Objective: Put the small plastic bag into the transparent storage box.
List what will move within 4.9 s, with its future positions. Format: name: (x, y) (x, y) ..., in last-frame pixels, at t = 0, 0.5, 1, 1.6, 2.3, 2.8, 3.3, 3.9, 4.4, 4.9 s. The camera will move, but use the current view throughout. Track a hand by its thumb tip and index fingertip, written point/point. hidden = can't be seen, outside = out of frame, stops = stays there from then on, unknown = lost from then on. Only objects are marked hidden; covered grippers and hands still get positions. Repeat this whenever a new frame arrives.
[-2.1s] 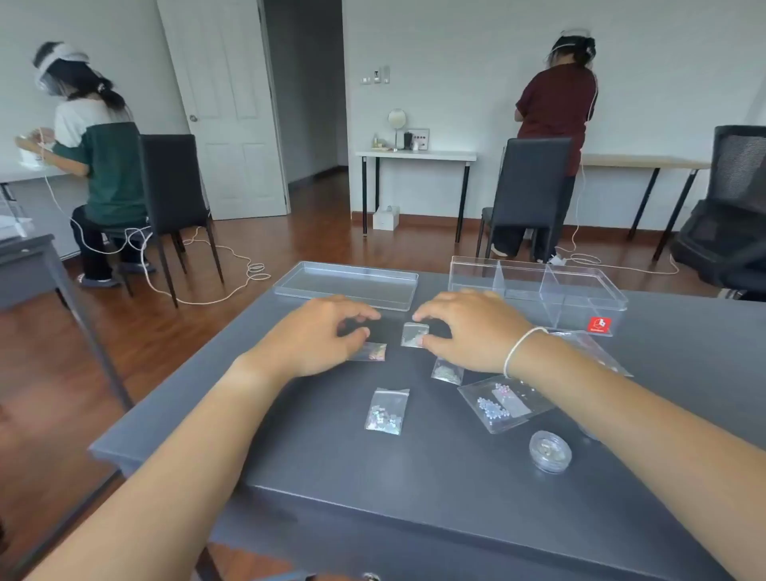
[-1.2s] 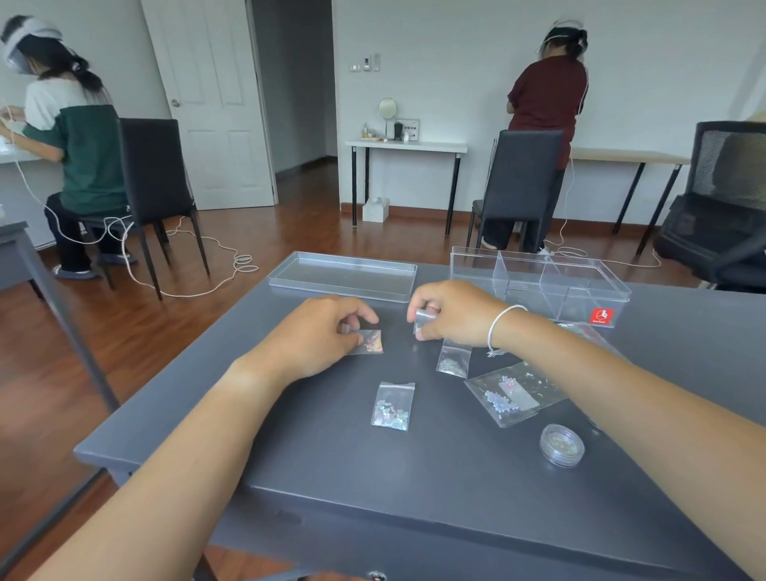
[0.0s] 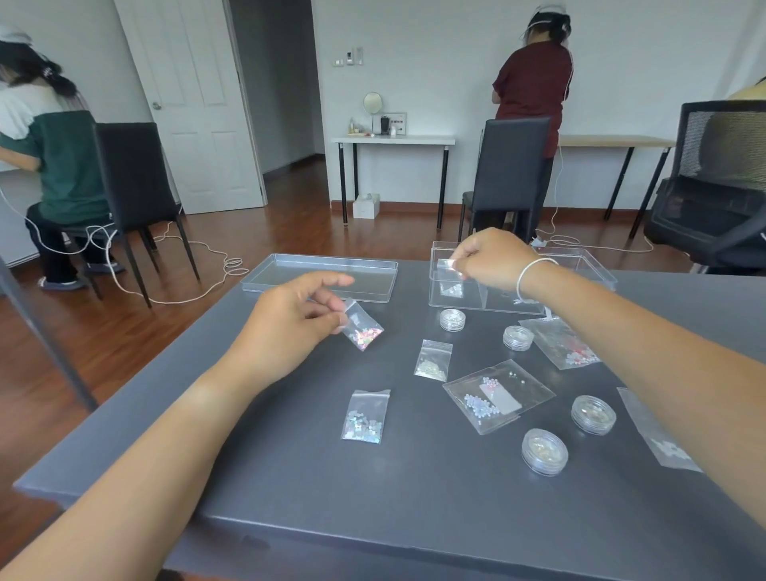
small zip bag of pink sequins: (360, 326) (359, 325) (378, 318) (443, 252) (451, 271) (456, 281) hidden hidden hidden hidden
small zip bag of white glitter: (433, 361) (433, 361) (433, 361) (432, 359) (445, 356) (451, 351) (465, 311) (469, 254) (467, 265) (471, 283)
small zip bag of iridescent sequins: (366, 416) (366, 416) (366, 416) (366, 416) (366, 416) (366, 416) (366, 416) (365, 417) (366, 407) (417, 317)
left hand: (344, 313)/(358, 282) (346, 307)/(357, 301) (363, 298)/(377, 296) (428, 235)/(444, 232) (448, 253)/(456, 253) (436, 248)/(447, 244) (408, 301)/(425, 297) (386, 416)/(403, 392) (386, 405)/(398, 394) (430, 310)/(437, 297)
right hand: (458, 261)/(445, 270) (468, 252)/(453, 253) (450, 282)/(435, 290) (422, 368)/(419, 334) (429, 369)/(440, 340) (445, 344)/(445, 331) (461, 305)/(462, 294) (473, 243)/(471, 238) (467, 252)/(465, 250) (477, 245)/(463, 252)

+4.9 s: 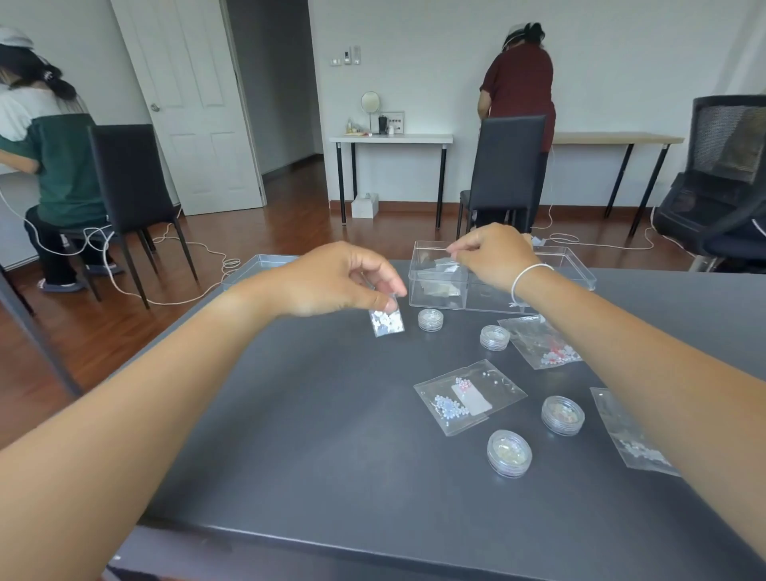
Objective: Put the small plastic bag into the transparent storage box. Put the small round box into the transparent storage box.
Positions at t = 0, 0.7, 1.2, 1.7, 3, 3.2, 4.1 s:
small zip bag of iridescent sequins: (387, 317) (437, 252) (448, 284) (448, 284) hidden hidden hidden
small round clear jar: (430, 320) (430, 320) (430, 320) (430, 320) (440, 318) (453, 312) (484, 257)
small round clear jar: (494, 338) (494, 338) (494, 338) (494, 338) (506, 295) (519, 273) (553, 256)
left hand: (401, 310)/(408, 297) (450, 247)/(452, 238) (451, 267)/(457, 254) (442, 286)/(449, 277) (449, 325)/(455, 320) (458, 320)/(466, 313) (491, 264)/(492, 259)
right hand: (456, 245)/(443, 252) (495, 245)/(479, 246) (496, 253)/(477, 257) (481, 295)/(479, 296) (498, 303)/(505, 294) (507, 281)/(523, 272) (545, 255)/(551, 255)

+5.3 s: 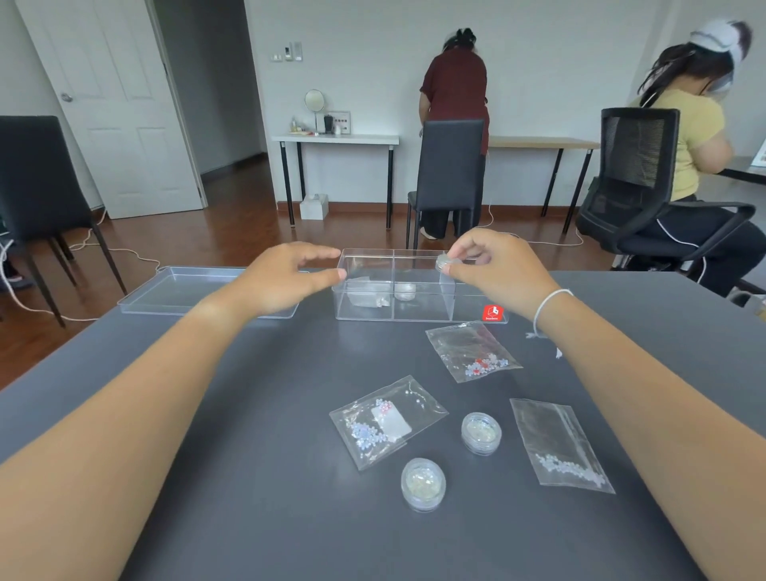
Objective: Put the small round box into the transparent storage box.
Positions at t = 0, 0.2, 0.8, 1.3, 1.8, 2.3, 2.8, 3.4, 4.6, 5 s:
small round clear jar: (446, 264) (432, 264) (425, 285) (432, 291) stops
round clear jar of glitter: (423, 484) (423, 484) (423, 484) (423, 484) (423, 484) (423, 484) (424, 478) (410, 296) (407, 305) (412, 307)
round clear jar of glitter: (481, 434) (481, 434) (481, 434) (481, 434) (481, 434) (491, 432) (496, 423) (481, 308) (482, 269) (473, 270)
left hand: (344, 269)/(343, 251) (346, 275)/(344, 260) (347, 280)/(348, 263) (347, 277)/(349, 263) (378, 290)/(387, 274) (453, 491)/(470, 454) (449, 516)/(464, 475) (427, 305)/(437, 280) (421, 296)/(412, 291) (406, 261)/(410, 248)
right hand: (439, 262)/(448, 262) (425, 264)/(436, 264) (421, 284)/(430, 282) (438, 270)/(431, 278) (442, 405)/(446, 394) (473, 454)/(475, 434) (480, 439)/(483, 418) (470, 317)/(469, 293) (472, 268)/(480, 254) (463, 271)/(469, 260)

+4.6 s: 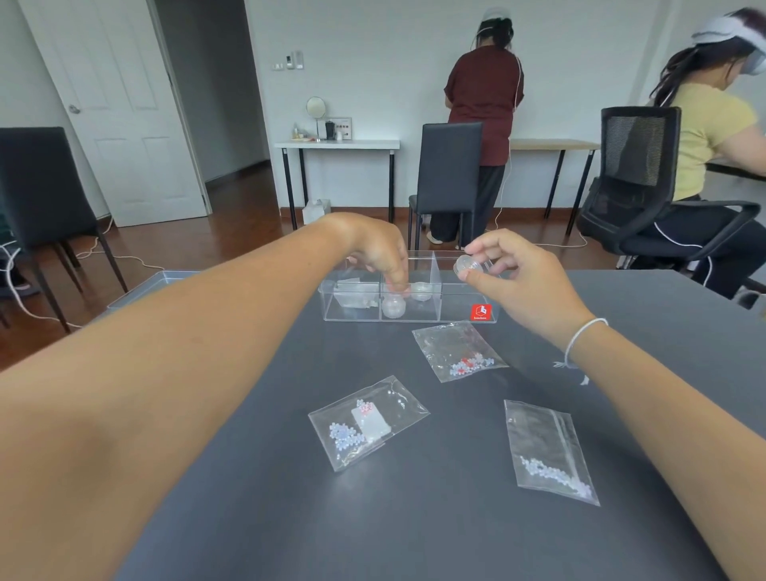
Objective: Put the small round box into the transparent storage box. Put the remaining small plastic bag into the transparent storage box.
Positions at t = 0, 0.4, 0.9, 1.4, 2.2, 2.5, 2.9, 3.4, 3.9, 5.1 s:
round clear jar of glitter: (467, 267) (457, 268) (421, 272) (421, 290) (422, 303) stops
clear bag of red and white beads: (460, 351) (460, 351) (460, 351) (460, 351) (460, 351) (460, 351) (456, 350) (446, 355) (450, 355) (492, 239)
clear bag of blue beads with white label: (367, 420) (367, 420) (367, 420) (367, 420) (367, 420) (367, 420) (367, 420) (365, 423) (359, 431) (346, 337)
left hand: (408, 296)/(400, 291) (392, 261)/(395, 247) (332, 287)/(340, 273) (328, 283)/(337, 271) (329, 285)/(336, 271) (336, 272)/(347, 258) (409, 382)/(423, 362) (398, 419)/(408, 388) (394, 406)/(389, 392) (375, 302)/(394, 299)
right hand: (456, 267)/(464, 253) (448, 270)/(454, 258) (411, 277)/(416, 273) (419, 289)/(418, 285) (434, 271)/(431, 278) (455, 297)/(459, 303) (452, 344)/(487, 342) (445, 361)/(458, 341) (459, 349)/(466, 340) (510, 235)/(524, 232)

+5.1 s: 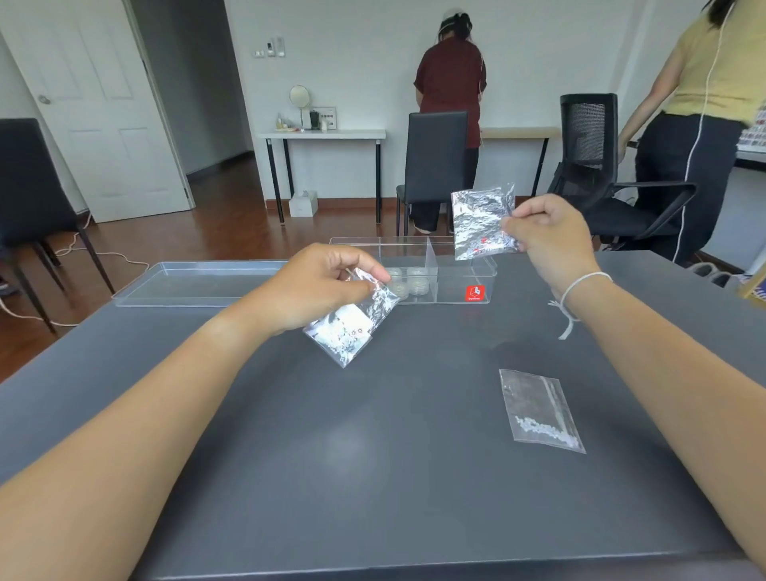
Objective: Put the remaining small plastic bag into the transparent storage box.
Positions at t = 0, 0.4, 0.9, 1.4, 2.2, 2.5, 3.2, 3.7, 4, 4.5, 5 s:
clear bag of red and white beads: (485, 223) (457, 243) (455, 250) (457, 265) (475, 278) (475, 278) (475, 278) (475, 278) (475, 278) hidden hidden
clear bag of blue beads with white label: (352, 317) (365, 305) (375, 304) (375, 304) (393, 300) (412, 297) (444, 239) (460, 226) (461, 242) (457, 278) (457, 278)
clear zip bag of white beads: (540, 410) (540, 410) (540, 410) (540, 410) (540, 410) (540, 410) (536, 382) (546, 379) (548, 378) (544, 368) (507, 294)
left hand: (378, 284)/(395, 280) (368, 272)/(382, 260) (372, 275)/(387, 259) (371, 276)/(386, 260) (383, 269)/(394, 253) (398, 268)/(407, 251) (424, 216)/(430, 201) (445, 198)/(451, 188) (442, 219)/(451, 210) (435, 236)/(443, 232) (336, 252)/(342, 237)
right hand: (501, 219)/(514, 216) (476, 238)/(479, 233) (469, 235)/(479, 225) (481, 240)/(467, 247) (489, 338)/(490, 335) (522, 409)/(494, 374) (521, 388)/(521, 357) (513, 358)/(518, 349) (512, 351)/(518, 346) (515, 334)/(515, 336) (498, 263)/(486, 261)

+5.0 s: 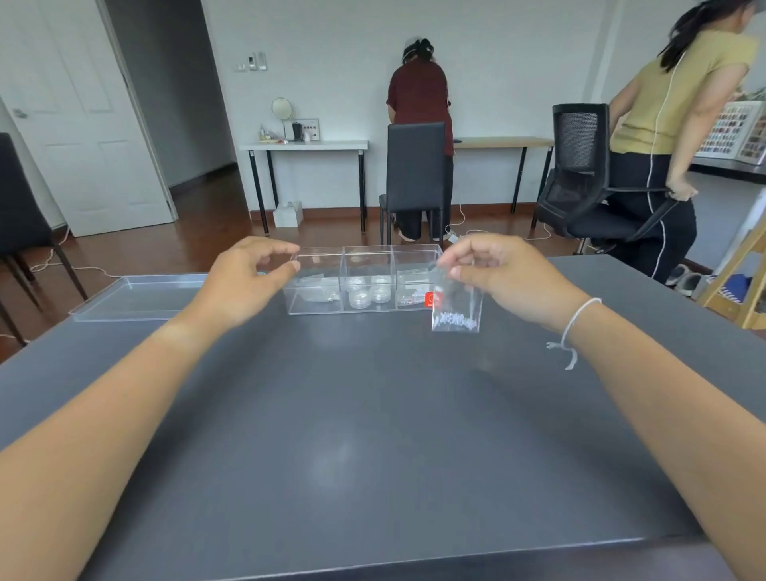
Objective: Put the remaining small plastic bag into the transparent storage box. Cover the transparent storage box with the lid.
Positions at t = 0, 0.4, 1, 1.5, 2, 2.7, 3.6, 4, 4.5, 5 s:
clear zip bag of white beads: (456, 300) (426, 232) (416, 277) hidden hidden hidden hidden hidden hidden hidden
transparent rectangular lid: (169, 296) (169, 296) (169, 296) (169, 296) (169, 296) (166, 289) (286, 239) (353, 218) (364, 208) (370, 227)
left hand: (296, 262)/(302, 248) (292, 277)/(294, 262) (286, 279)/(292, 268) (259, 272)/(267, 259) (150, 318)/(157, 301) (99, 316)/(105, 293) (197, 261)/(197, 239) (262, 225)/(261, 206) (271, 219)/(257, 196) (303, 256)/(283, 218)
right hand: (448, 270)/(436, 268) (424, 205)/(413, 197) (415, 240)/(400, 246) (338, 251)/(322, 251) (210, 318)/(205, 296) (222, 290)/(211, 299) (382, 228)/(369, 231) (453, 217)/(441, 171) (447, 236)/(455, 197) (439, 246)/(451, 223)

